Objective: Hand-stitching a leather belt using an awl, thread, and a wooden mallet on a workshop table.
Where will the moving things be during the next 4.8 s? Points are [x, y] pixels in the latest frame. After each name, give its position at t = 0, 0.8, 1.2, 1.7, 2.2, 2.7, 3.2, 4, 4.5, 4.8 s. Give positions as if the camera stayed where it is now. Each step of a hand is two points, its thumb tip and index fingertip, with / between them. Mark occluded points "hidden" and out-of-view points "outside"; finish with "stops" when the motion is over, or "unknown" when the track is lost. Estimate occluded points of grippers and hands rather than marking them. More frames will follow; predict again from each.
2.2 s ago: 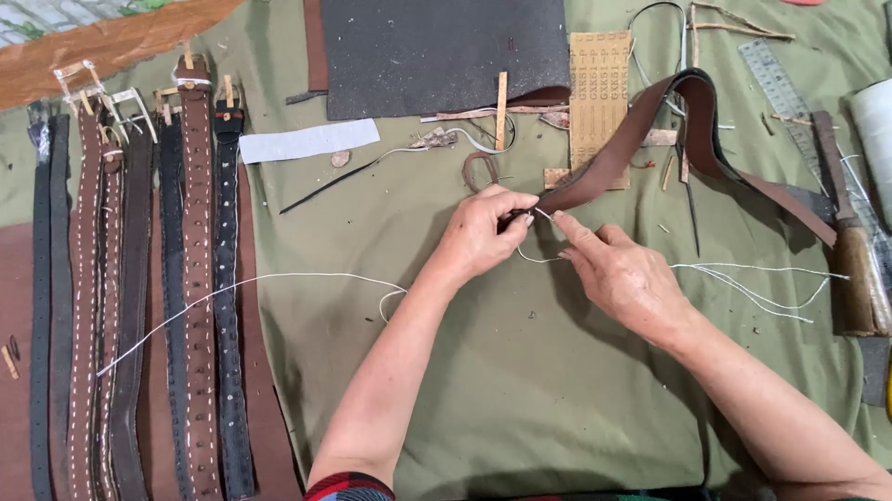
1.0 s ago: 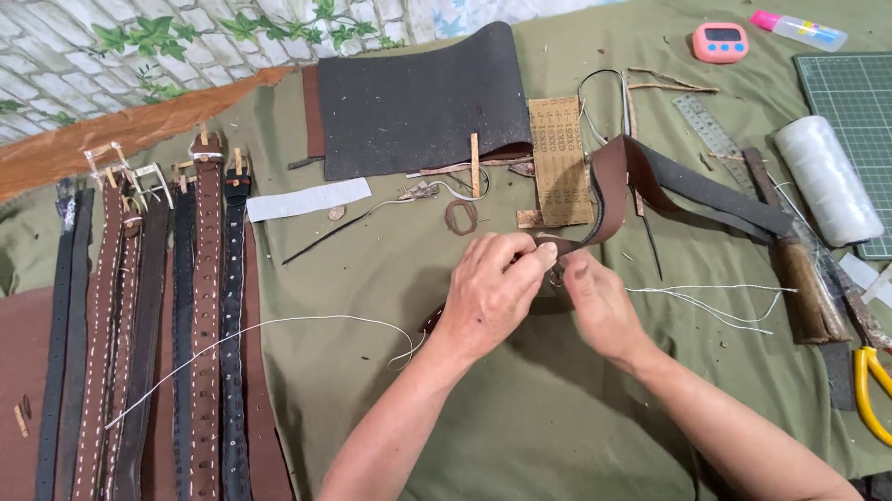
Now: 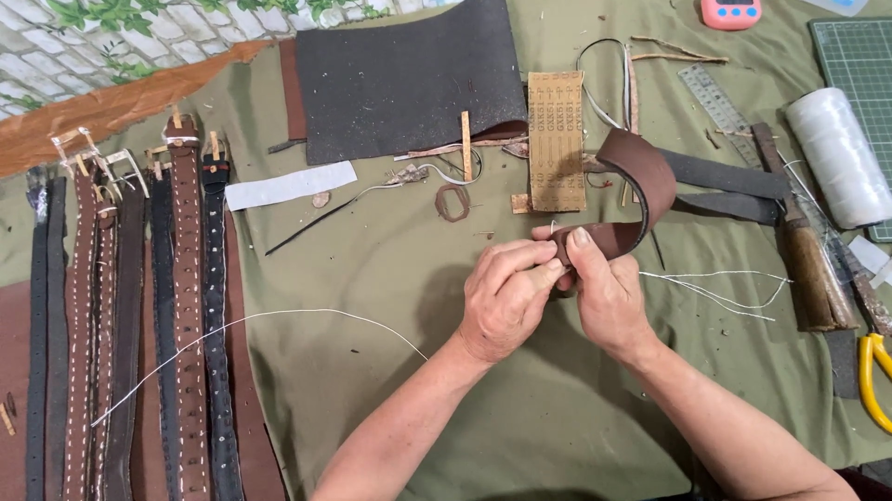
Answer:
brown leather belt strap: [648, 209] [650, 244] [655, 249] [657, 253] [650, 262] [647, 264] [645, 273] [658, 275] [668, 260] [661, 280]
white stitching thread: [652, 276] [666, 274] [674, 276] [675, 274] [676, 274] [675, 275] [682, 274] [697, 265] [676, 282] [683, 297]
left hand: [553, 269]/[559, 265] [574, 287]/[583, 291] [626, 355]/[606, 340] [579, 297]/[555, 317] [577, 268]/[587, 288] [568, 278]/[580, 302] [563, 274]/[573, 307] [574, 280]/[576, 279] [631, 385]/[594, 368] [560, 288]/[567, 265]
right hand: [576, 230]/[551, 266] [592, 248]/[555, 245] [598, 240]/[553, 251] [592, 244]/[563, 261] [594, 257]/[568, 281] [590, 253]/[566, 288] [588, 258]/[563, 296] [593, 263]/[579, 304] [613, 244]/[595, 279] [586, 257]/[561, 294]

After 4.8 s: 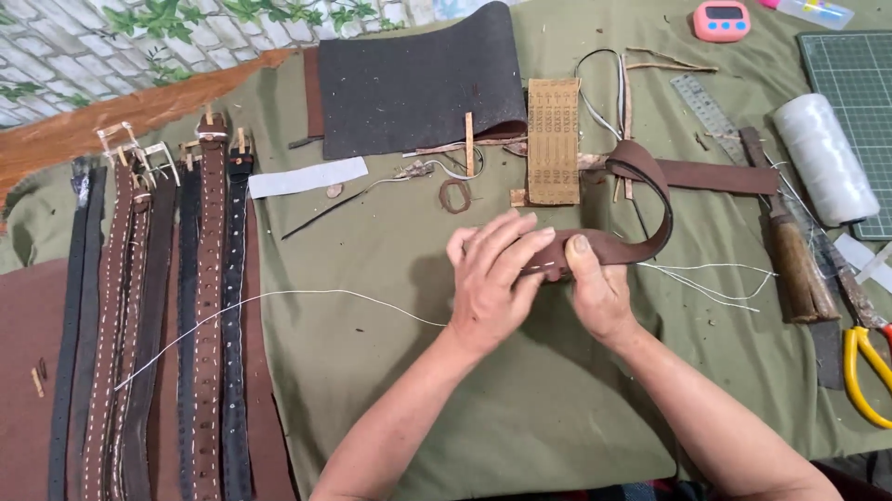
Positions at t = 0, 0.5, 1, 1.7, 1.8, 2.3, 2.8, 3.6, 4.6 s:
brown leather belt strap: [638, 252] [621, 254] [527, 194] [591, 204] [590, 203] [589, 207] [584, 213] stops
white stitching thread: [658, 267] [646, 264] [537, 265] [544, 311] [543, 311] [539, 309] [535, 306] [535, 297] [664, 271]
left hand: [548, 262]/[551, 235] [532, 261]/[541, 247] [498, 251]/[503, 234] [522, 285]/[530, 273] [520, 283]/[529, 271] [520, 280]/[523, 269] [517, 280]/[524, 267] [526, 275]/[531, 266] [544, 270]/[547, 271]
right hand: [572, 234]/[550, 269] [555, 242]/[534, 261] [568, 268]/[559, 252] [565, 255]/[546, 260] [563, 256]/[544, 261] [560, 257]/[541, 263] [554, 260]/[533, 265] [569, 261]/[544, 259] [565, 260]/[569, 273]

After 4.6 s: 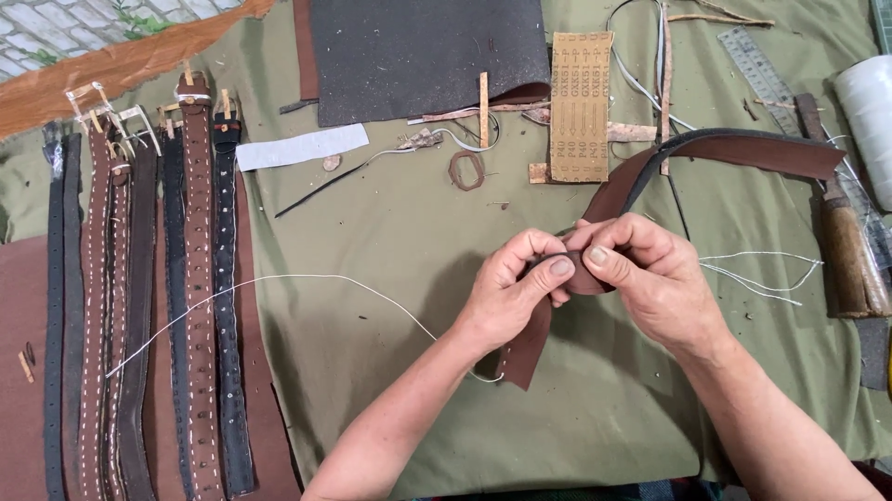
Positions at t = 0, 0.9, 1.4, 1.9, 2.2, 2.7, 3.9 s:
brown leather belt strap: [610, 198] [610, 191] [607, 183] [605, 175] [604, 169] [624, 157] [635, 137]
white stitching thread: [708, 264] [695, 255] [686, 242] [689, 229] [688, 223] [704, 251] [726, 215]
left hand: [565, 258]/[568, 258] [584, 251]/[580, 246] [588, 261]/[577, 255] [597, 261]/[584, 254] [601, 261]/[588, 255] [599, 209]/[594, 203] [617, 183]/[618, 197]
right hand: [591, 249]/[595, 264] [605, 225]/[595, 275] [602, 222]/[586, 258] [605, 215]/[589, 247] [604, 215]/[593, 252] [621, 173]/[593, 204] [654, 155]/[614, 186]

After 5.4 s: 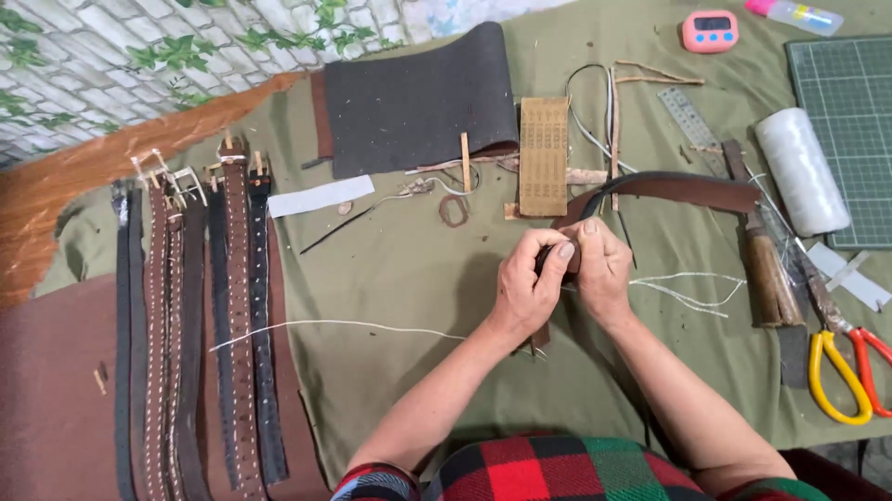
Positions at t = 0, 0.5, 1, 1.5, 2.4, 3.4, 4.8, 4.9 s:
brown leather belt strap: [585, 203] [593, 204] [580, 224] [571, 233] [567, 234] [594, 268] [552, 293] [531, 286]
wooden-handled awl: hidden hidden [568, 293] hidden hidden hidden [558, 368] [555, 358]
white stitching thread: [644, 281] [656, 280] [635, 285] [622, 288] [624, 289] [656, 308] [623, 314] [619, 315]
left hand: [565, 245]/[564, 238] [574, 253]/[575, 243] [554, 247]/[560, 233] [537, 248]/[542, 236] [535, 264]/[535, 241] [519, 305]/[524, 281] [494, 307]/[503, 287] [483, 294]/[490, 268]
right hand: [589, 219]/[562, 242] [586, 229]/[557, 244] [557, 294]/[560, 280] [543, 278]/[539, 270] [533, 281]/[534, 266] [566, 301]/[579, 288] [549, 344]/[523, 340] [542, 329]/[516, 328]

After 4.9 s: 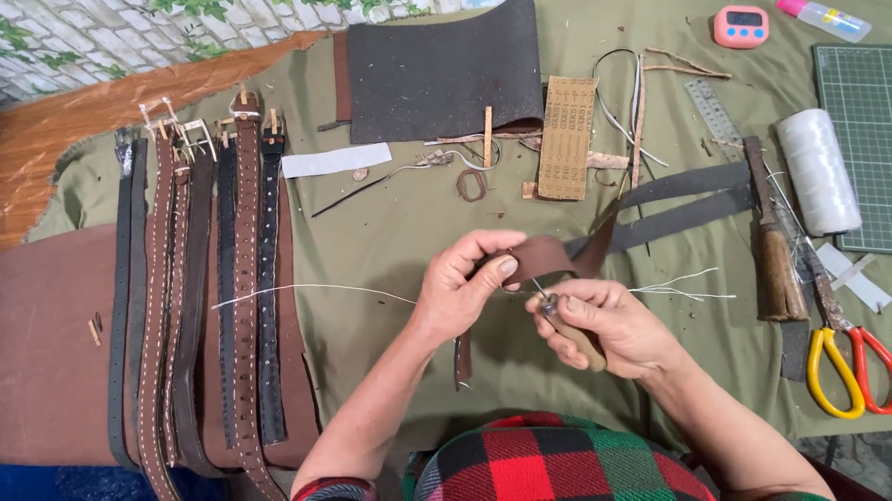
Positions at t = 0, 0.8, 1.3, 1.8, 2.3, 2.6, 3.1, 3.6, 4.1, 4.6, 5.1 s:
brown leather belt strap: [557, 257] [557, 259] [561, 295] [563, 322] [556, 327] [544, 297] [545, 291] [544, 289] [553, 311] [541, 305] [539, 305]
wooden-handled awl: [571, 330] [576, 305] [568, 354] [571, 372] [571, 375] [561, 336] [580, 354] [566, 327] [574, 345] [540, 352] [564, 362]
white stitching thread: [641, 289] [503, 299] [623, 303] [609, 305] [609, 309] [607, 312] [615, 308] [622, 305] [605, 312] [607, 312] [594, 314]
left hand: [509, 261]/[518, 238] [507, 268]/[512, 254] [516, 308]/[522, 288] [522, 334]/[530, 315] [517, 340]/[523, 318] [506, 314]/[511, 299] [502, 297]/[509, 275] [503, 308]/[511, 295] [501, 332]/[506, 316] [490, 325]/[496, 311] [511, 320]/[508, 268]
right hand: [561, 302]/[536, 299] [551, 319]/[551, 293] [563, 334]/[537, 356] [577, 359]/[538, 375] [571, 363]/[538, 375] [546, 350]/[552, 342] [586, 338]/[536, 337] [550, 337]/[564, 295] [554, 362]/[580, 368] [540, 362]/[509, 358] [569, 342]/[521, 363]

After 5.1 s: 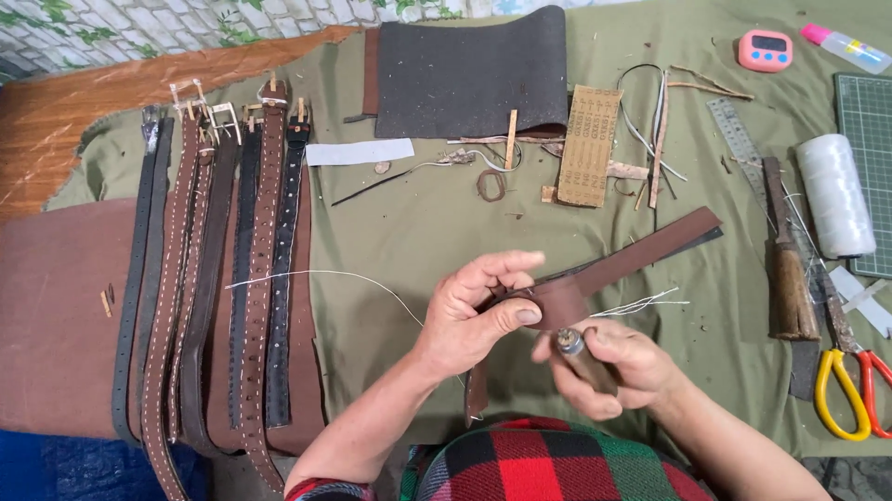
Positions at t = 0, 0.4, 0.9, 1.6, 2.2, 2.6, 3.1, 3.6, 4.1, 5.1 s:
brown leather belt strap: [564, 299] [580, 289] [581, 302] [569, 300] [578, 275] [581, 274] [578, 271] [566, 284] [552, 298] [557, 292]
wooden-handled awl: [583, 359] [588, 325] [578, 344] [560, 346] [588, 321] [587, 319] [584, 313] [580, 326] [572, 337] [574, 333]
white stitching thread: [620, 310] [652, 299] [629, 307] [612, 310] [539, 278] [541, 275] [541, 269] [529, 287] [501, 307] [502, 305]
left hand: [536, 312]/[536, 261] [530, 306]/[536, 288] [536, 323]/[540, 301] [530, 313]/[539, 293] [544, 299]/[530, 276] [534, 293]/[533, 290] [531, 279]/[529, 274] [519, 294]/[522, 290] [524, 280]/[529, 277] [522, 271]/[532, 268]
right hand: [588, 339]/[538, 358] [568, 333]/[599, 343] [570, 356]/[559, 346] [569, 349]/[538, 349] [598, 320]/[567, 312] [597, 318]/[567, 312] [595, 314]/[568, 311] [586, 323]/[564, 333] [577, 334]/[558, 348] [583, 331]/[556, 338]

